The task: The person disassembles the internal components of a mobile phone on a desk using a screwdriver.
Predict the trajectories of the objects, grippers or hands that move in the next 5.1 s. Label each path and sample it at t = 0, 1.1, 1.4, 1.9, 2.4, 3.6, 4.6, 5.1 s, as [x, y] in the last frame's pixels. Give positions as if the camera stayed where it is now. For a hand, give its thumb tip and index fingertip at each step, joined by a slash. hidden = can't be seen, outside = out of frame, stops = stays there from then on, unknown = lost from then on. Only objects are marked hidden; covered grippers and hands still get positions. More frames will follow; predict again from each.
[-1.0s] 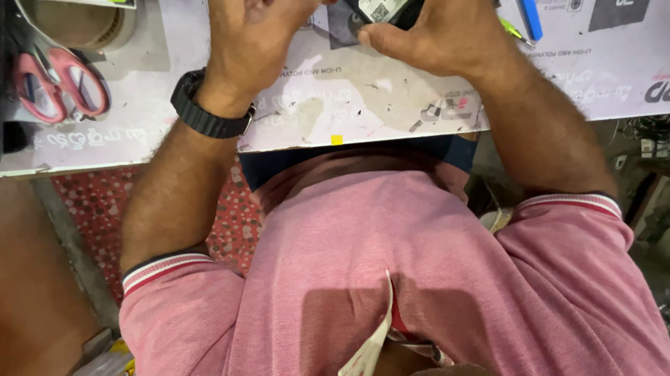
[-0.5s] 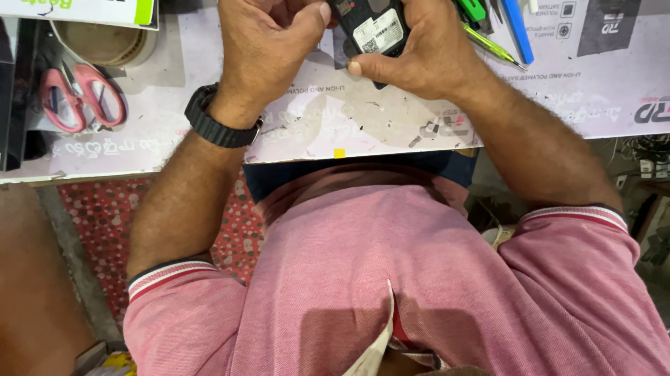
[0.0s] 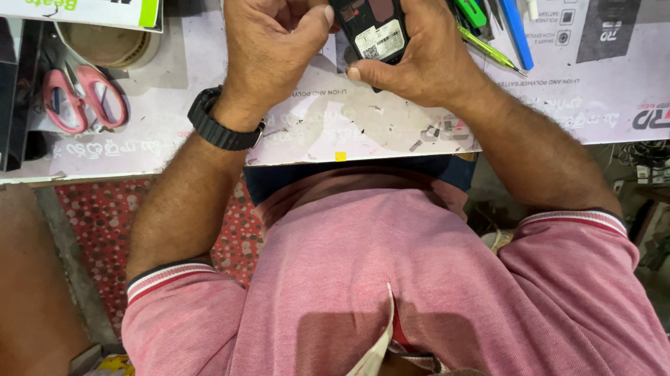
black mobile phone with white label: [374, 25] [365, 31] [368, 30] [372, 30] [370, 30] [364, 37] [359, 26] [363, 20]
left hand: [326, 7]/[329, 13] [330, 15]/[338, 32] [325, 16]/[342, 20] [329, 17]/[361, 14] [328, 22]/[357, 17] [330, 29]/[351, 31] [328, 20]/[337, 26] [327, 14]/[339, 14]
right hand: [352, 77]/outside [369, 1]/[375, 16] outside/[380, 11] outside/[367, 4] outside/[366, 3] [380, 3]/[370, 25] unknown

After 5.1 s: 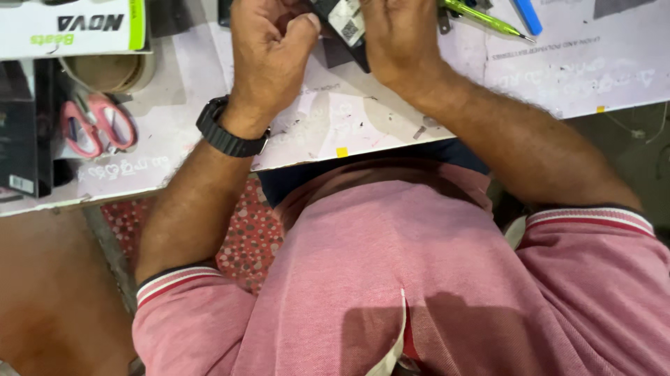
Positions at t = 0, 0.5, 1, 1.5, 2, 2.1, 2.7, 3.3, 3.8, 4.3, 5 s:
black mobile phone with white label: [343, 16] [340, 5] outside [333, 1] [330, 3] [331, 7] [335, 24] [332, 19] [335, 26] [345, 21] [340, 26]
flat dark metal blade: hidden hidden hidden hidden hidden hidden [446, 20] [446, 20] [427, 11] [392, 6] outside
left hand: [306, 15]/[318, 14] outside outside outside outside outside [305, 33]/outside [288, 8]/outside [301, 1]/outside [320, 20]/[326, 0] [328, 35]/outside

